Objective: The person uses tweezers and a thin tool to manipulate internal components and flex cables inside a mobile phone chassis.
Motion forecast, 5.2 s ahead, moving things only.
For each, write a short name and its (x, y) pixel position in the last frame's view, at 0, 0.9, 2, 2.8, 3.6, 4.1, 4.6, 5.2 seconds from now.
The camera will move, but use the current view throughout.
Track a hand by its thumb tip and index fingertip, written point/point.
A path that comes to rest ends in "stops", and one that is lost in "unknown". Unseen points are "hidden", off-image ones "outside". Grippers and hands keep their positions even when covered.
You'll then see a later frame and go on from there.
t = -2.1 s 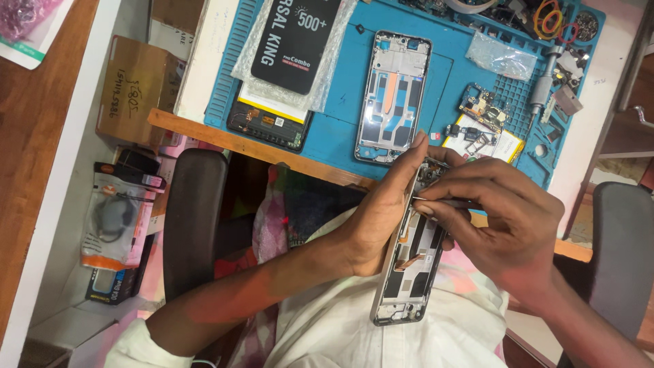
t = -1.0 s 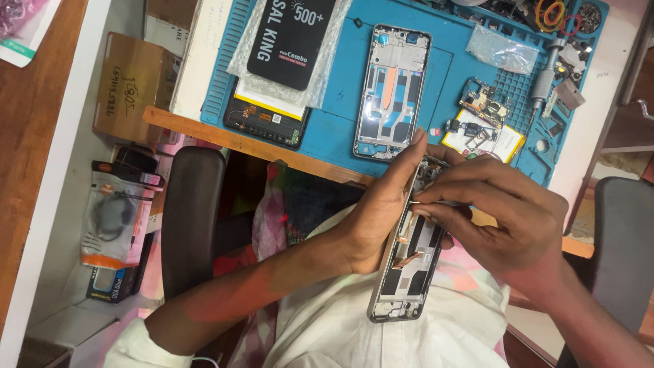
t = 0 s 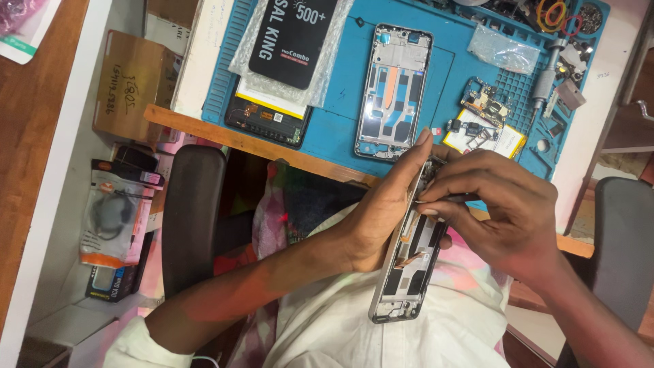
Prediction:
opened phone chassis with orange flex cables: (412, 242) (413, 233) (410, 234) (409, 234) (414, 228) (425, 224) stops
metal tweezers: (460, 197) (457, 214) (451, 210) (449, 210) (491, 214) (482, 214) (474, 215) (467, 216)
left hand: (418, 138)/(461, 162) (403, 131)/(453, 159) (410, 131)/(458, 161) (410, 132)/(455, 160) (405, 117)/(467, 159) (414, 139)/(474, 172) (420, 139)/(474, 172) (420, 138)/(473, 162)
right hand: (428, 205)/(430, 190) (422, 216)/(425, 197) (419, 212)/(420, 196) (420, 212)/(420, 200) (459, 208)/(467, 189) (448, 202)/(456, 184) (435, 204)/(447, 185) (435, 204)/(444, 184)

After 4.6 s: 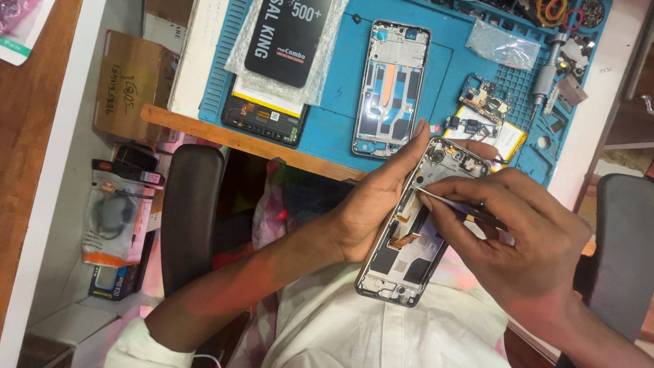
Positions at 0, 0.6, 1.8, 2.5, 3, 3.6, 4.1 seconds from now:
opened phone chassis with orange flex cables: (421, 223) (421, 220) (433, 217) (425, 211) (424, 213) stops
metal tweezers: (472, 212) (465, 213) (463, 233) (457, 235) (458, 212) stops
right hand: (432, 200)/(444, 181) (432, 200)/(441, 180) (438, 219)/(441, 203) (428, 216)/(433, 198) (439, 210)/(434, 196) (422, 209)/(431, 194) (420, 214)/(424, 198)

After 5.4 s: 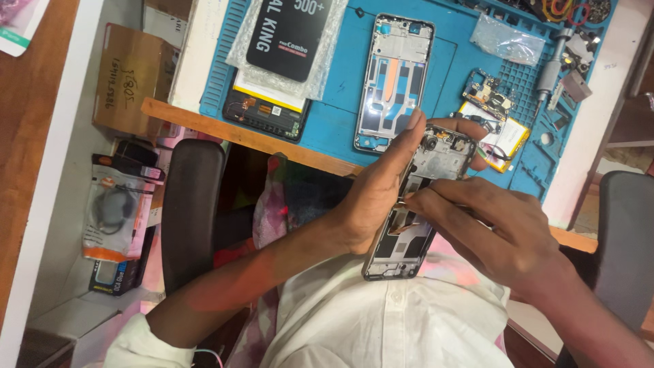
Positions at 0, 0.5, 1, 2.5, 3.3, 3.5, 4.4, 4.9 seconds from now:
opened phone chassis with orange flex cables: (419, 203) (418, 208) (419, 207) (448, 120) (403, 146) (397, 146) (391, 146) (444, 103)
metal tweezers: (458, 208) (457, 210) (466, 210) (504, 184) (455, 186) (448, 183) (443, 174) (492, 142)
left hand: (406, 116)/(468, 141) (402, 119)/(465, 144) (403, 115)/(466, 141) (147, 176)/(170, 175) (236, 226)/(233, 231) (246, 229)/(242, 235) (256, 246)/(250, 249) (201, 249)/(197, 248)
right hand: (423, 215)/(421, 194) (419, 216)/(416, 197) (417, 213)/(421, 196) (472, 171)/(461, 165) (434, 187)/(422, 177) (426, 185)/(415, 173) (422, 182)/(408, 172) (467, 142)/(454, 136)

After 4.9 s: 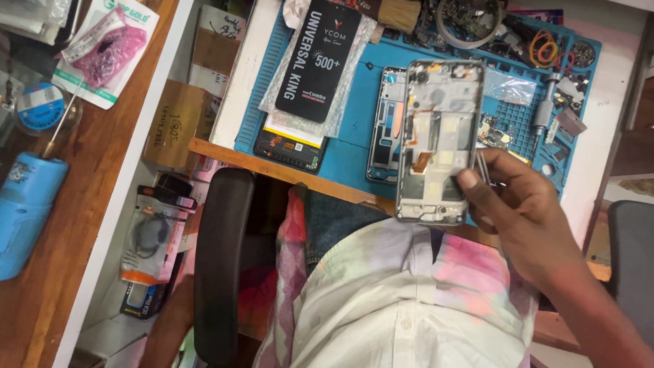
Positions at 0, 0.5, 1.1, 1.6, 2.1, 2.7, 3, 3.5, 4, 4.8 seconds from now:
opened phone chassis with orange flex cables: (439, 141) (559, 105) (504, 86) (451, 114) (449, 156) (458, 183) (461, 190) (463, 189) (470, 188) (472, 184)
metal tweezers: (482, 174) (568, 214) (539, 154) (500, 187) (578, 189) (507, 191) (525, 187) (540, 202) (547, 192) (530, 205)
left hand: (222, 274)/(218, 273) (179, 230)/(169, 226) (422, 156)/(435, 145) (379, 101)/(426, 99) (402, 102)/(482, 119) (431, 132)/(484, 152) (443, 138)/(490, 141) (438, 143)/(486, 157) (450, 142)/(493, 139) (448, 134)/(483, 121)
right hand: (461, 174)/(450, 169) (612, 143)/(597, 140) (545, 109)/(531, 118) (492, 148)/(482, 147) (526, 166)/(544, 156) (483, 182)/(486, 157) (482, 180)/(491, 154) (492, 203)/(500, 194) (511, 186)/(513, 175) (478, 199)/(484, 184)

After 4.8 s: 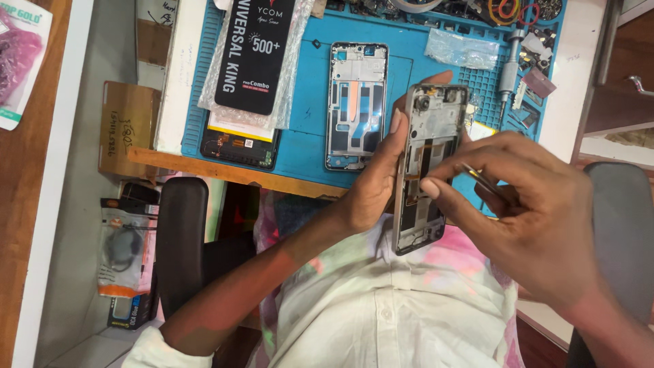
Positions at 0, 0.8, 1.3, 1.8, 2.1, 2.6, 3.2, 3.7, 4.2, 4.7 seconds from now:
opened phone chassis with orange flex cables: (430, 169) (443, 156) (449, 173) (446, 167) (439, 163) (430, 164) (410, 157) (406, 146) (393, 139) (404, 156)
metal tweezers: (493, 188) (514, 211) (514, 232) (487, 242) (477, 230) (452, 229) (449, 282) (431, 270) (584, 68) (544, 81)
left hand: (394, 115)/(439, 91) (389, 106)/(450, 74) (391, 108)/(459, 82) (387, 117)/(447, 83) (384, 120)/(439, 85) (371, 140)/(424, 99) (340, 117)/(402, 89) (334, 110)/(391, 81) (329, 102)/(377, 67) (354, 101)/(434, 109)
right hand: (435, 187)/(442, 168) (476, 194)/(485, 169) (477, 227)/(497, 205) (452, 222)/(466, 212) (447, 213)/(458, 192) (429, 217)/(445, 206) (432, 256)/(416, 238) (420, 240)/(418, 212) (508, 119)/(520, 87) (488, 118)/(498, 97)

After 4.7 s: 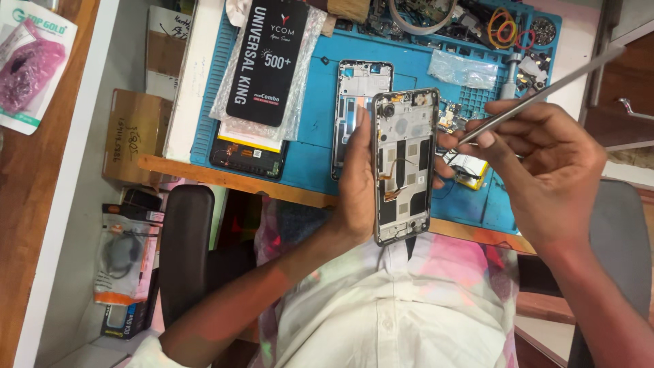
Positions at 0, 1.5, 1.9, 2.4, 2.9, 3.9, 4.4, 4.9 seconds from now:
opened phone chassis with orange flex cables: (405, 166) (402, 162) (393, 152) (410, 156) (416, 167) (413, 162) stops
metal tweezers: (536, 97) (558, 87) (525, 183) (524, 204) (528, 222) stops
left hand: (357, 113)/(433, 122) (350, 106)/(432, 113) (365, 153)/(399, 106) (374, 183)/(385, 94) (392, 216)/(395, 121) (395, 202)/(388, 117) (397, 213)/(388, 123) (400, 211)/(387, 125)
right hand: (485, 131)/(494, 112) (480, 137)/(511, 108) (439, 212)/(454, 185) (443, 208)/(465, 188) (435, 221)/(458, 202) (434, 215)/(455, 196) stops

